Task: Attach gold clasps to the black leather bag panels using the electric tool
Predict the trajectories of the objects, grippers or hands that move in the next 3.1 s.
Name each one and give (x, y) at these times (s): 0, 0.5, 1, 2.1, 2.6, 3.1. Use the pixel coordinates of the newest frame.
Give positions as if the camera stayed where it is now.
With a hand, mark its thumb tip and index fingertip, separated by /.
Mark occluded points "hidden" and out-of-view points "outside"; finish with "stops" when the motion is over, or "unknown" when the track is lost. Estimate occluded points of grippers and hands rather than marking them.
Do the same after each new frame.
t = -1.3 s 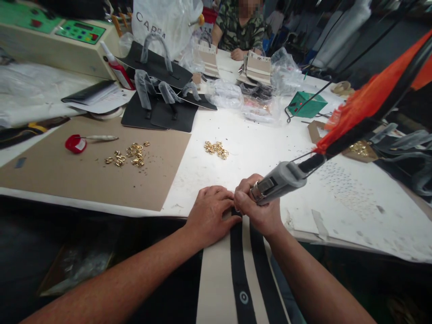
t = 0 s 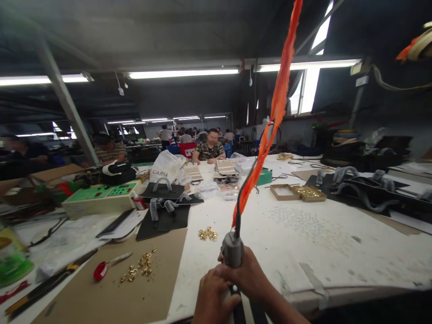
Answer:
grey electric screwdriver: (232, 255) (319, 285) (325, 279) stops
black bag panel with striped beige back: (244, 313) (245, 323) (238, 315) hidden hidden outside
left hand: (234, 301)/(236, 285) (236, 300)/(237, 285) (233, 285)/(235, 280) unknown
right hand: (215, 267)/(223, 261) (312, 294)/(318, 271) (258, 298)/(254, 296) unknown

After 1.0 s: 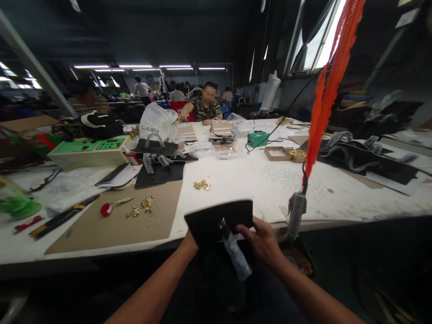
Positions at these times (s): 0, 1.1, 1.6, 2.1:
black bag panel with striped beige back: (221, 236) hidden hidden (229, 245)

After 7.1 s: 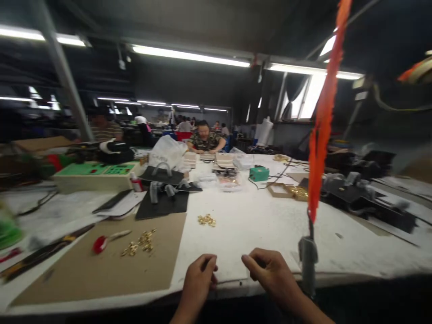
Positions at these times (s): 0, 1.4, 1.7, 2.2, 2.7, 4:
black bag panel with striped beige back: (169, 202) (179, 224) (176, 282) hidden hidden outside
left hand: (218, 254)/(218, 261) (154, 255)/(180, 246) (167, 276)/(178, 273) unknown
right hand: (243, 255)/(252, 275) (184, 208)/(186, 214) (174, 247)/(179, 254) (154, 236)/(152, 236) (162, 235)/(164, 232) (247, 279)/(246, 281)

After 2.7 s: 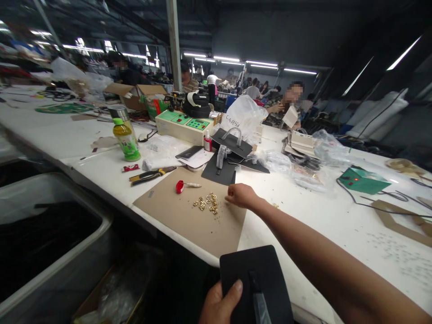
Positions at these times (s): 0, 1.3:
right hand: (228, 200)/(230, 198) outside

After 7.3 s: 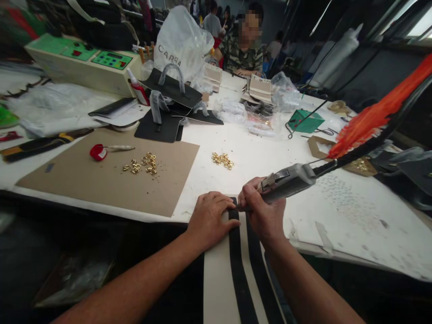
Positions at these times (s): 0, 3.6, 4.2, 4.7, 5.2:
grey electric screwdriver: (282, 184) (320, 209) stops
black bag panel with striped beige back: (240, 270) hidden hidden (239, 252) (243, 269)
right hand: (246, 187)/(248, 196) (312, 192)/(310, 196) (323, 201)/(317, 199) (269, 219)/(265, 219) (238, 211)/(235, 213)

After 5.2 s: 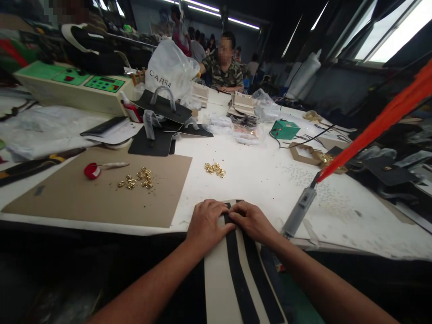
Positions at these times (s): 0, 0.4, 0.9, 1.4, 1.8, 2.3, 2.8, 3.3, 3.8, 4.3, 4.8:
grey electric screwdriver: (299, 212) (299, 212) (299, 212) (299, 212) (299, 212) (301, 213) (291, 211) (263, 185) (259, 187) (250, 183) (248, 182)
small round silver washer: hidden hidden hidden (229, 208) (229, 212) (229, 215) stops
right hand: (232, 214)/(230, 217) (231, 215)/(230, 218) (230, 215)/(232, 218) (229, 215)/(234, 216) (230, 214)/(233, 216) (292, 216)/(293, 215) (285, 207)/(285, 201) (239, 185)/(239, 184) (234, 188)/(238, 196) (228, 191)/(234, 201) (225, 189)/(231, 198)

